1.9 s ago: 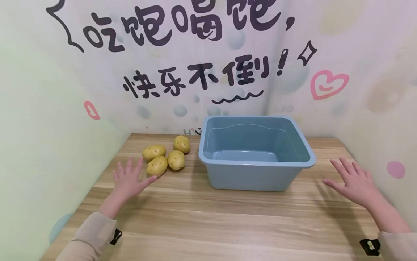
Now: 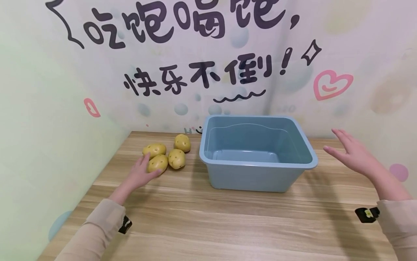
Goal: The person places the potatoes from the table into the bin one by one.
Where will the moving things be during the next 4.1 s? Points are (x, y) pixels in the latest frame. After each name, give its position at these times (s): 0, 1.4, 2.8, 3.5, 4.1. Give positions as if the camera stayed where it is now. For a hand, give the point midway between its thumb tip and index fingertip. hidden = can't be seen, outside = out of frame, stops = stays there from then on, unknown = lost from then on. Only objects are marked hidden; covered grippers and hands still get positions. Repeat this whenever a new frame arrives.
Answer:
right hand: (328, 138) (307, 132) (298, 135) stops

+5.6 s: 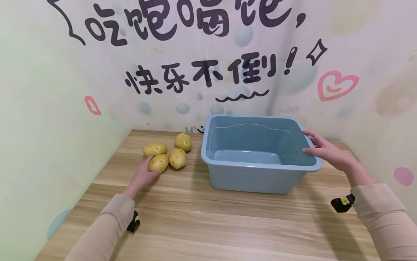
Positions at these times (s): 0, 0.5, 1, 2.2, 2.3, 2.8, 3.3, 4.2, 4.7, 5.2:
yellow potato: (158, 164) (159, 163) (159, 163) (152, 153) (152, 151) (155, 142) (157, 134) (162, 124) (165, 118) (170, 112)
left hand: (155, 163) (158, 162) (159, 162) (151, 154) (151, 151) (154, 143) (156, 134) (160, 124) (164, 118) (170, 112)

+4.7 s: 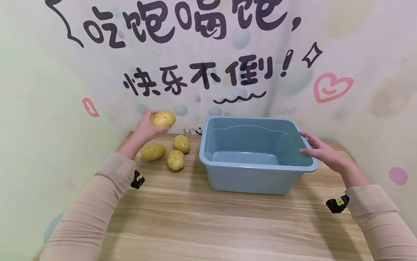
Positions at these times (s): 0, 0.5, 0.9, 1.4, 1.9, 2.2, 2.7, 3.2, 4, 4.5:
yellow potato: (163, 120) (169, 114) (176, 111) (183, 111) (187, 108) (192, 104) (201, 102) (214, 103) (225, 107) (232, 110)
left hand: (162, 119) (168, 113) (175, 112) (182, 111) (187, 108) (192, 105) (202, 103) (214, 103) (226, 107) (233, 110)

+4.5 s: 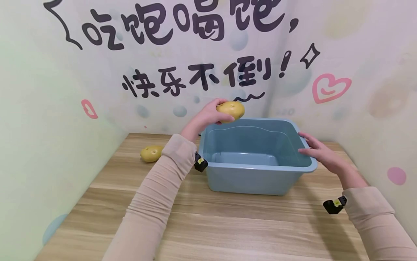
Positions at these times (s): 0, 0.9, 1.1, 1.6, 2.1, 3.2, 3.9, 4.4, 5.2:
yellow potato: (231, 111) (236, 115) (237, 112) (238, 116) (238, 118) (257, 165) stops
left hand: (231, 111) (236, 113) (237, 112) (238, 115) (239, 118) (232, 110) (197, 107) (183, 118) (165, 133)

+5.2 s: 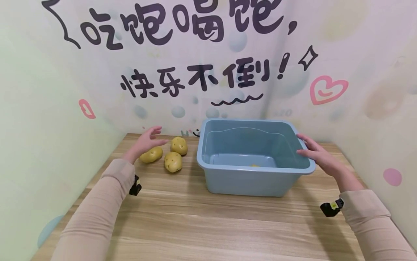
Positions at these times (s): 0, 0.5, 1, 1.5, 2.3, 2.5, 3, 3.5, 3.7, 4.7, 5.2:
left hand: (163, 134) (158, 142) (154, 149) (152, 153) (152, 153) (152, 153) (154, 155) (156, 157) stops

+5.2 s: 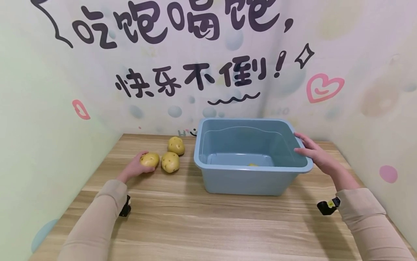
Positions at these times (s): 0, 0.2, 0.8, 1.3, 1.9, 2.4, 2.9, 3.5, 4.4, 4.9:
yellow potato: (150, 160) (148, 158) (156, 151) (156, 146) (157, 136) (161, 129) (171, 122) (178, 118) (203, 113) (218, 112)
left hand: (151, 160) (150, 158) (158, 150) (158, 145) (159, 136) (163, 129) (173, 122) (180, 118) (205, 114) (220, 113)

